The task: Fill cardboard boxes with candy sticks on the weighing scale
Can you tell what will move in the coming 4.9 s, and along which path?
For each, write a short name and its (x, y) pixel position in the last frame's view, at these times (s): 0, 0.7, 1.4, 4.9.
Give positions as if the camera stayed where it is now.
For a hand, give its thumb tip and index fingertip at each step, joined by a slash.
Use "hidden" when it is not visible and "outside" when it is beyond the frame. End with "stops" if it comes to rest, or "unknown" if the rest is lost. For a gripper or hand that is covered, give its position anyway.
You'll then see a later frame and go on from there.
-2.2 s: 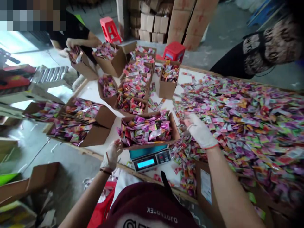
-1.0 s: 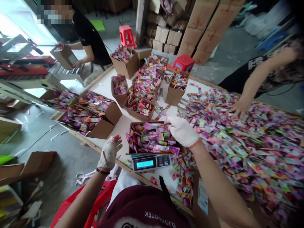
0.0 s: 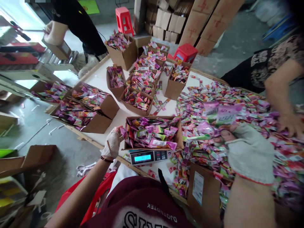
open cardboard box of candy: (153, 133) (153, 133) (153, 133) (110, 150)
bunch of pink and green candy sticks: (219, 118) (209, 105) (233, 102) hidden
right hand: (218, 131)/(223, 130) (202, 121)/(208, 121) (218, 122)/(227, 125) (117, 141)/(122, 132)

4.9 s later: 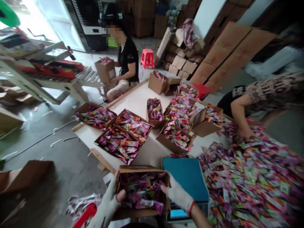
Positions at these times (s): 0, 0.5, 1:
open cardboard box of candy: (142, 192) (118, 149) (118, 149)
cardboard box of mixed candy: (176, 138) (175, 139) (167, 135)
right hand: (162, 186)/(161, 172) (184, 136)/(186, 130) (178, 129)/(177, 128)

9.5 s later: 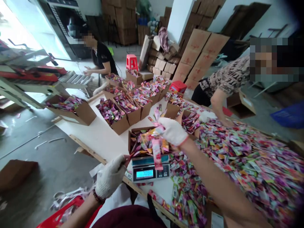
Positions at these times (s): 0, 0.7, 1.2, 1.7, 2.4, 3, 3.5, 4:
handful of pink candy sticks: (157, 130) (148, 146) hidden hidden hidden hidden hidden hidden
left hand: (128, 161)/(130, 160) (148, 150)/(147, 149) (117, 158)/(118, 158) (121, 160)/(122, 159) (109, 163)/(111, 162) (113, 160)/(115, 159) (117, 161)/(118, 161) (117, 159)/(118, 161)
right hand: (161, 130)/(159, 129) (150, 150)/(143, 145) (187, 148)/(187, 145) (178, 168)/(181, 173) (179, 131)/(179, 130) (182, 128)/(182, 131) (177, 117)/(175, 119) (190, 131)/(190, 131)

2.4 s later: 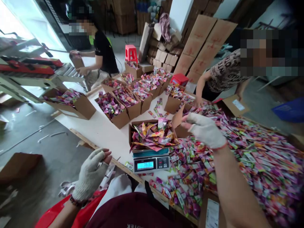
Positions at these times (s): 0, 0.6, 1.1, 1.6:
left hand: (110, 155)/(112, 154) (114, 152)/(116, 151) (118, 153)/(119, 153) (118, 152)/(119, 153)
right hand: (180, 124)/(180, 122) (184, 120)/(183, 124) (179, 109)/(177, 112) (191, 123)/(191, 124)

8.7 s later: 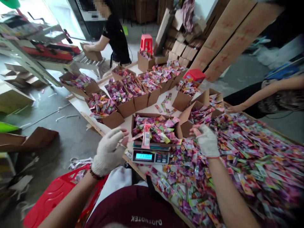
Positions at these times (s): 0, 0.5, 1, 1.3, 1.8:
small bunch of pink candy sticks: hidden (170, 178) (174, 126) (151, 127) hidden
left hand: (126, 139)/(129, 139) (118, 149)/(121, 149) (120, 150)/(122, 149) (115, 154)/(117, 152) (126, 147)/(130, 142)
right hand: (188, 133)/(187, 130) (178, 177)/(171, 173) (173, 131)/(168, 129) (158, 133)/(151, 121) (187, 138)/(185, 132)

